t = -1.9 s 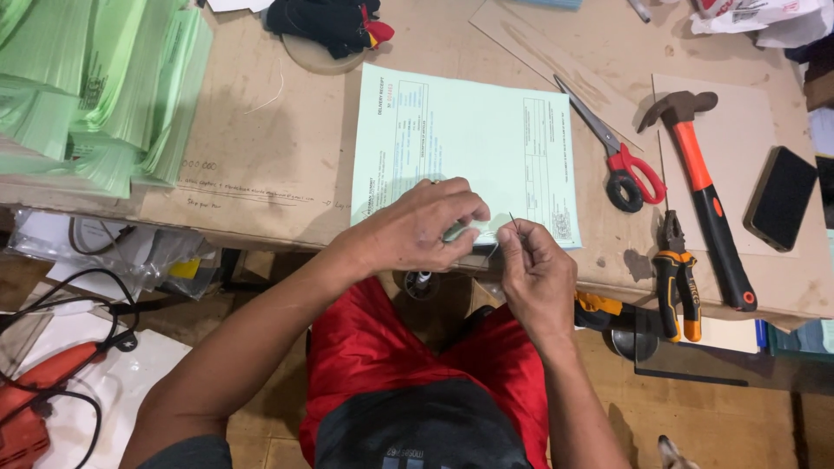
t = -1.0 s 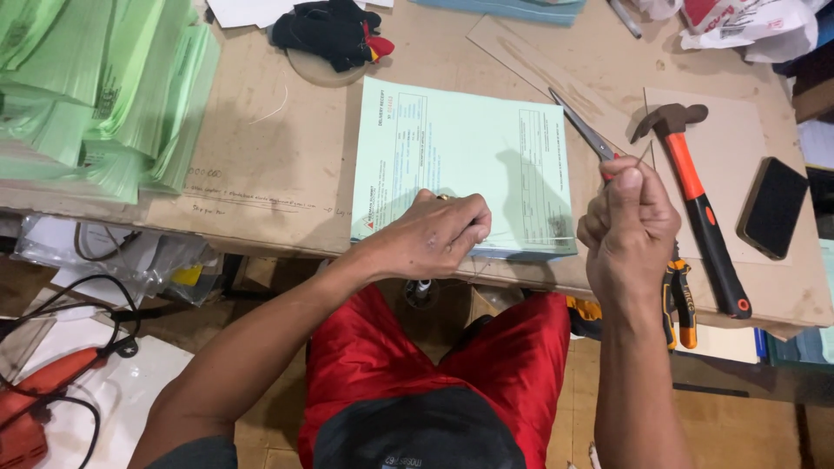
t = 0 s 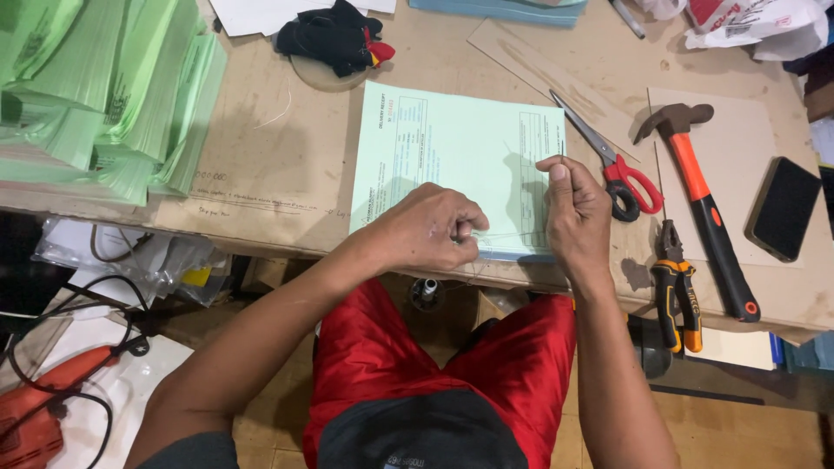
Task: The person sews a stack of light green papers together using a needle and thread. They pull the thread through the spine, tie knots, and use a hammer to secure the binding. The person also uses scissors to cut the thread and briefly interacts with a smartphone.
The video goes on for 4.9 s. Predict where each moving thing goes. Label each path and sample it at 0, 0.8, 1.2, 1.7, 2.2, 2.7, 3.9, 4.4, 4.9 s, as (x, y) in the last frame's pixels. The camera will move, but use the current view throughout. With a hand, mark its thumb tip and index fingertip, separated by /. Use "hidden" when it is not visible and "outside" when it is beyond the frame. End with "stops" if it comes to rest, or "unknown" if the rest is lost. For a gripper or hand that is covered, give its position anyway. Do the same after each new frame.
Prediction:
sewing needle: (563, 154) (573, 154) (573, 157) (578, 155) (580, 153) (584, 157) hidden (528, 201) (528, 201)
white thread: (515, 234) (515, 234) (517, 236) (511, 234) (515, 236) (511, 236) (475, 225) (481, 222) (470, 224)
left hand: (465, 243)/(482, 231) (470, 240)/(470, 246) (477, 248)/(472, 255) (463, 246)/(480, 226) (475, 234)/(482, 237) (466, 171)/(465, 210) (474, 236)/(479, 240) (475, 208)/(481, 213) (468, 193)/(472, 200)
right hand: (559, 167)/(534, 168) (569, 168)/(542, 167) (570, 171)/(543, 169) (574, 169)/(550, 167) (576, 168)/(549, 167) (580, 168)/(555, 166) (598, 175)/(575, 167) (482, 248)/(478, 242) (520, 235)/(512, 231)

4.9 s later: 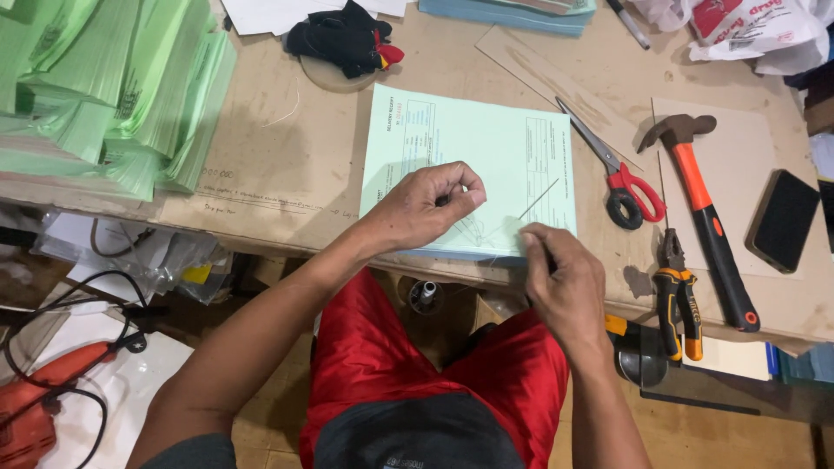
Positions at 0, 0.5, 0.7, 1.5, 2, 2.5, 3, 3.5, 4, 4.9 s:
sewing needle: (538, 199) (538, 199) (538, 199) (538, 199) (538, 199) (545, 198) (552, 197) (523, 213) (513, 210) (553, 202)
white thread: (478, 227) (490, 237) (477, 240) (484, 236) (482, 236) (465, 227) (492, 228) (494, 233) (493, 229) (467, 213)
left hand: (478, 195)/(481, 203) (469, 236)/(489, 225) (467, 239)/(484, 229) (470, 222)/(476, 227) (480, 234)/(480, 237) (475, 230)/(475, 233) (474, 229)/(476, 236) (481, 243)/(485, 237) (476, 240)/(484, 237) (496, 205)/(506, 209)
right hand: (528, 239)/(519, 235) (527, 237)/(521, 228) (503, 253)/(491, 241) (505, 242)/(498, 241) (534, 228)/(525, 225) (543, 225)/(519, 208) (555, 214)/(547, 203) (518, 208)/(523, 198) (506, 217)/(514, 189) (490, 223)/(485, 215)

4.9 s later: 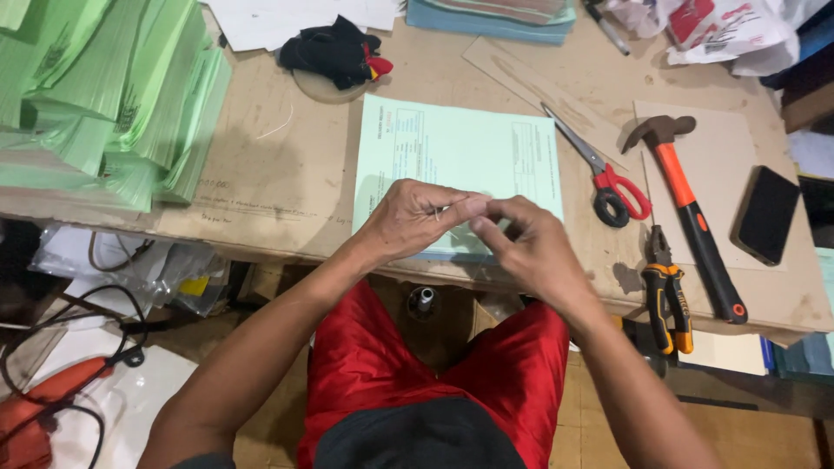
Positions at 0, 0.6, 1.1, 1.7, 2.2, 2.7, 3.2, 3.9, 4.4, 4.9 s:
sewing needle: (536, 200) (563, 193) (559, 217) (560, 221) (581, 217) (581, 221) (581, 224) (545, 234) (562, 217) (638, 196)
white thread: (456, 212) (502, 232) (498, 254) (490, 257) (495, 254) (485, 251) (504, 254) (460, 222) (481, 240) (512, 233)
left hand: (482, 203)/(493, 207) (461, 227)/(477, 224) (470, 227)/(470, 234) (468, 232)/(461, 241) (470, 226)/(466, 239) (469, 225)/(465, 239) (465, 212)/(470, 223) (490, 166)/(500, 165) (477, 172)/(490, 163) (474, 218)/(484, 220)
right hand: (479, 222)/(474, 214) (573, 180)/(559, 172) (557, 234)/(537, 225) (552, 239)/(540, 230) (571, 234)/(556, 223) (509, 273)/(498, 262) (567, 243)/(551, 233) (521, 242)/(510, 236) (549, 217)/(537, 213) (611, 200)/(596, 195)

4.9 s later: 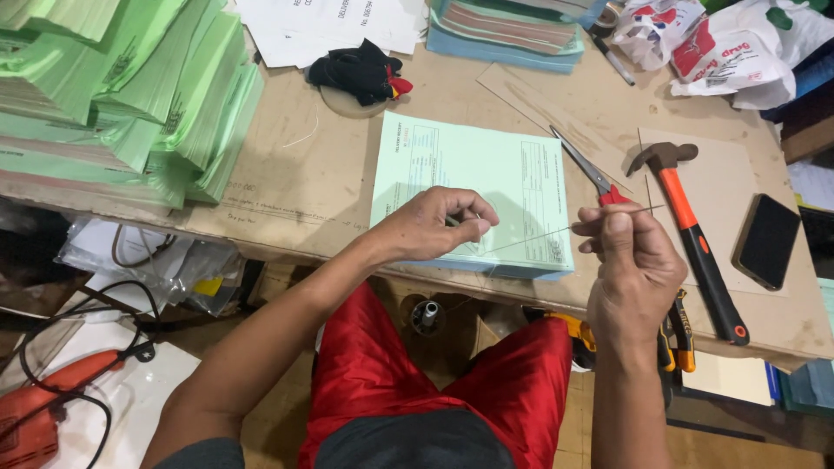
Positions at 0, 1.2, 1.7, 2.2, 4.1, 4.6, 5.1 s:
sewing needle: (641, 210) (620, 201) (571, 156) (558, 121) hidden (306, 185) (367, 201)
white thread: (521, 241) (557, 227) (496, 225) (496, 219) hidden hidden hidden
red and black handled scissors: (606, 191) (606, 191) (604, 189) (674, 183) hidden hidden hidden
left hand: (486, 226)/(495, 229) (588, 226)/(593, 221) (566, 167)/(561, 172) (543, 154)/(541, 161) (304, 187)/(304, 189) (307, 190)/(306, 198) (362, 208)/(359, 212)
right hand: (616, 213)/(602, 208) (615, 191)/(606, 183) (616, 218)/(625, 198) (684, 236)/(692, 194) unknown

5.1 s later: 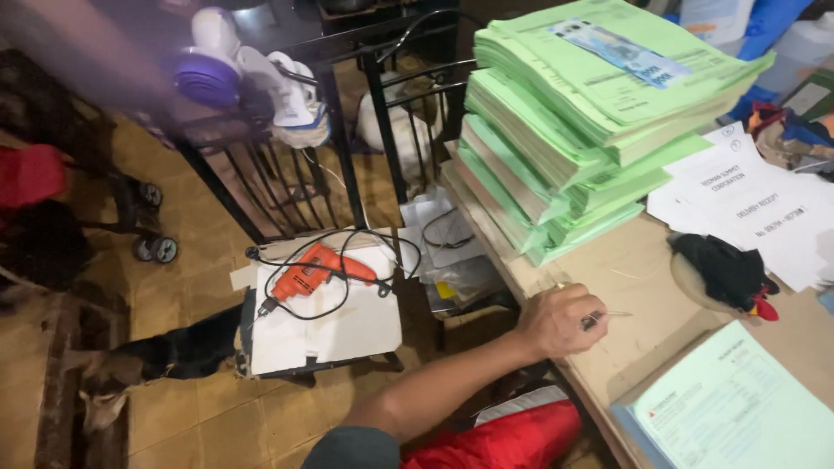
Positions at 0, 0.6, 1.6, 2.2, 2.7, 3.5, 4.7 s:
sewing needle: (616, 315) (588, 262) stops
white thread: hidden (732, 416) (732, 416) (732, 416) (732, 416) (723, 441) (714, 441)
left hand: (603, 315)/(597, 316) (567, 262)/(573, 252) (699, 441)/(703, 428) (677, 432)/(673, 424) (685, 436)/(688, 432) (714, 430)/(703, 432) (719, 434)/(710, 434)
right hand: outside/(820, 348) outside outside outside (711, 458)/(704, 456) outside outside

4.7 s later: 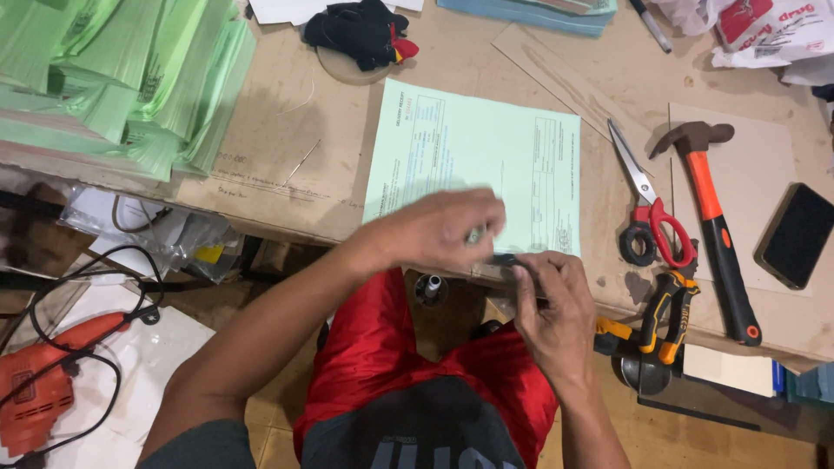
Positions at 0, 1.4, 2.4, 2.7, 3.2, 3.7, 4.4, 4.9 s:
white thread: (495, 241) (491, 223) (475, 255) (476, 254) (477, 252) (480, 248) (487, 262) (488, 248)
left hand: (488, 238)/(486, 241) (530, 159)/(543, 159) (474, 292)/(473, 276) (475, 273)/(482, 267) (472, 277)/(474, 283) (487, 292)/(494, 285) (475, 285)/(477, 265) (467, 262)/(474, 257)
right hand: (521, 272)/(518, 257) (530, 273)/(526, 261) (463, 321)/(456, 316) (465, 324)/(458, 315) (486, 283)/(478, 264) (482, 285)/(467, 280) (540, 265)/(523, 265) (543, 231)/(533, 224)

